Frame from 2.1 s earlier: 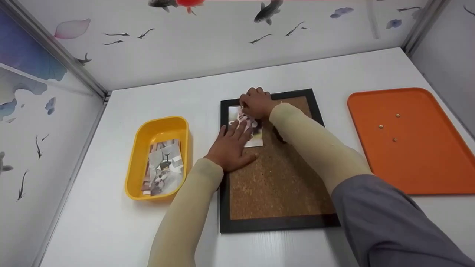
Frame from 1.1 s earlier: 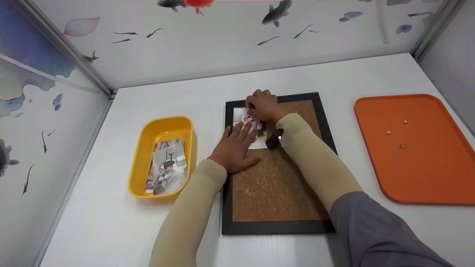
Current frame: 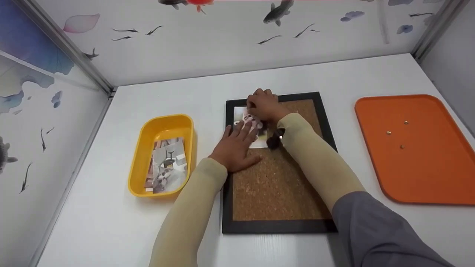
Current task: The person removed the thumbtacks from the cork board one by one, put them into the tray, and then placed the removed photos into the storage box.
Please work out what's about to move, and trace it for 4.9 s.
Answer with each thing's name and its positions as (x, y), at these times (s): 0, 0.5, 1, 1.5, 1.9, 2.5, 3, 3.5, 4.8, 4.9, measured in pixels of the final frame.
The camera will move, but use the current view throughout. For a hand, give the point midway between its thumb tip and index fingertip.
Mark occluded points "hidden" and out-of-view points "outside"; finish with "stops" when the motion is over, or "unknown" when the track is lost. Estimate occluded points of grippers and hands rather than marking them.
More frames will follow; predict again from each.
metal thumbtack: hidden hidden hidden hidden hidden hidden (269, 128) (287, 130) (364, 137) (368, 138)
right hand: (254, 112) (254, 112) (256, 111) (256, 110) (258, 113) (266, 122) (278, 129) (294, 133) (371, 143) (375, 143)

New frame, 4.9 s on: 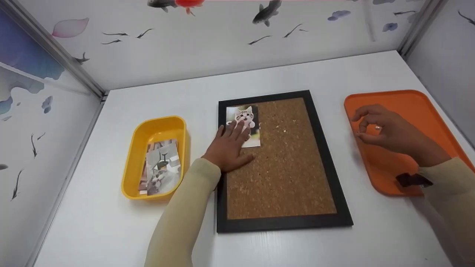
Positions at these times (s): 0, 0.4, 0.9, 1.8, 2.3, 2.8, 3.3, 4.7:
metal thumbtack: (357, 133) (365, 134) (373, 133) (371, 132) stops
right hand: (363, 138) (369, 139) (378, 138) (373, 132) (370, 133) (350, 127) (317, 128) (261, 118)

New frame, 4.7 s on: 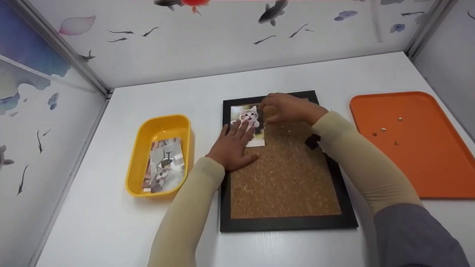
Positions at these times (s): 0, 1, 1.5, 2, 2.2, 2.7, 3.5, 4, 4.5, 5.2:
right hand: (266, 118) (254, 120) (254, 121) (254, 120) (253, 120) (254, 119) (254, 107) (259, 108) (260, 115) (262, 115)

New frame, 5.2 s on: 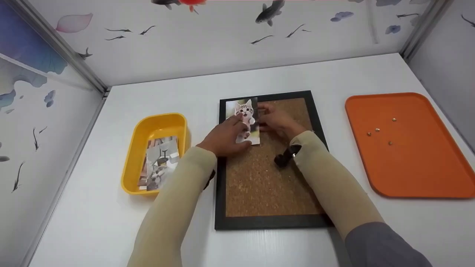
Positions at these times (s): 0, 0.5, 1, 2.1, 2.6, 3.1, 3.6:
kitten photo: (243, 122) (242, 122) (242, 122) (242, 122) (228, 120) (195, 126) (162, 143)
left hand: (252, 136) (210, 141) (157, 165) (150, 173) stops
right hand: (258, 115) (259, 114) (260, 114) (260, 114) (246, 111) (213, 115) (175, 130)

